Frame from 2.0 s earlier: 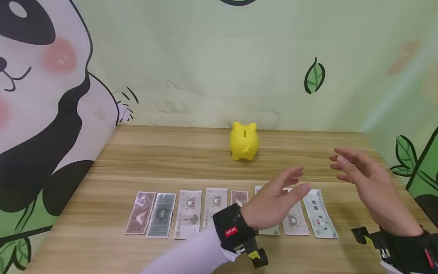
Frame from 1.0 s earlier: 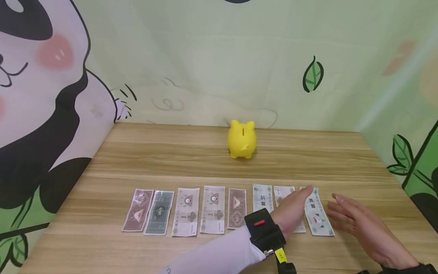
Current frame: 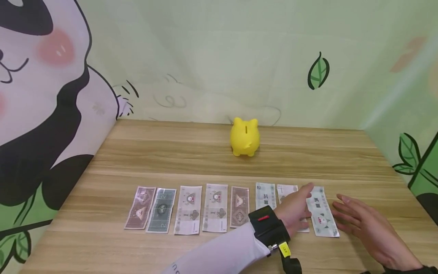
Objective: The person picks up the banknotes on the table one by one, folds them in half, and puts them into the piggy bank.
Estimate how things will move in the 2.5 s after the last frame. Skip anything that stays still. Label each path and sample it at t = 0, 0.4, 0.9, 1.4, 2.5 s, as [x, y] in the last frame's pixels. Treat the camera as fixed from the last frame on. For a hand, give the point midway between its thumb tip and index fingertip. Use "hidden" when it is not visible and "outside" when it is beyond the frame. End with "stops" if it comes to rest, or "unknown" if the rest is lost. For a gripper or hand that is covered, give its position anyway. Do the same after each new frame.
pale green banknote: [322, 212] [325, 214] [326, 210] [303, 195] [256, 153]
left hand: [304, 185] [305, 185] [305, 184] [285, 175] [239, 141]
right hand: [328, 192] [330, 193] [331, 191] [313, 178] [254, 149]

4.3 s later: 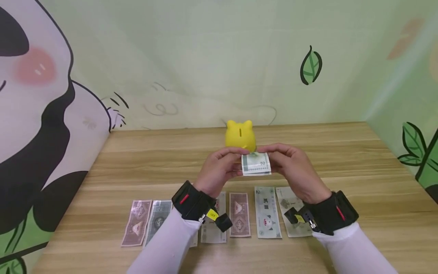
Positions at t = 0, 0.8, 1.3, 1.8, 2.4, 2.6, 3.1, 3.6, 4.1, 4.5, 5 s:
pale green banknote: [256, 164] [254, 158] stops

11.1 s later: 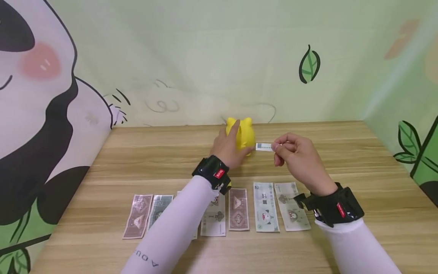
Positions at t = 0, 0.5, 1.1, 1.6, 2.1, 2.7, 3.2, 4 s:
pale green banknote: [267, 147] [267, 147] [263, 150] [254, 156] [245, 147] hidden hidden hidden
yellow piggy bank: [241, 137] [240, 137] [240, 149] [240, 153] stops
left hand: [241, 133] [239, 132] [238, 145] [239, 149] stops
right hand: [266, 146] [266, 145] [261, 148] [252, 151] [243, 140] [232, 138] [235, 143] [237, 145]

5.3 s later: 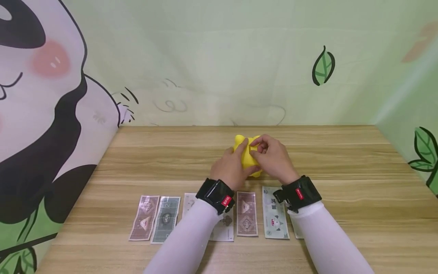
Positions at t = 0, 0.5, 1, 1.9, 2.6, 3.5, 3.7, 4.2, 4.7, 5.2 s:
whitish banknote with cartoon print: [296, 223] [296, 223] [296, 223] [296, 223] [296, 223] [292, 219] [290, 219] [294, 219] [291, 219] [295, 214]
left hand: [248, 151] [246, 147] [245, 144] [285, 165] [290, 181] [285, 176] [284, 177] [289, 181] [292, 185] [287, 178]
right hand: [246, 148] [245, 144] [244, 142] [284, 161] [307, 189] [304, 191] [301, 193] [297, 194] [293, 194] [299, 190]

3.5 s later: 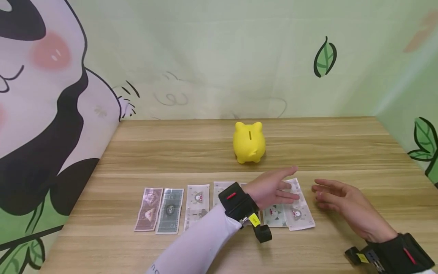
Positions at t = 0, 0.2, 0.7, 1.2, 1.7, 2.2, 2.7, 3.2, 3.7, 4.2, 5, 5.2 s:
whitish banknote with cartoon print: [297, 205] [295, 205] [299, 204] [295, 206] [299, 200] [294, 178] [272, 158] [260, 141] [271, 146] [278, 149] [275, 144] [277, 142]
left hand: [287, 167] [286, 169] [291, 173] [294, 176] [288, 170] [274, 161] [253, 152] [241, 137] [244, 135] [248, 142] [245, 138] [247, 137]
right hand: [305, 183] [302, 185] [299, 185] [295, 185] [300, 181] [297, 161] [276, 146] [260, 138] [265, 135] [264, 140] [265, 140] [268, 138]

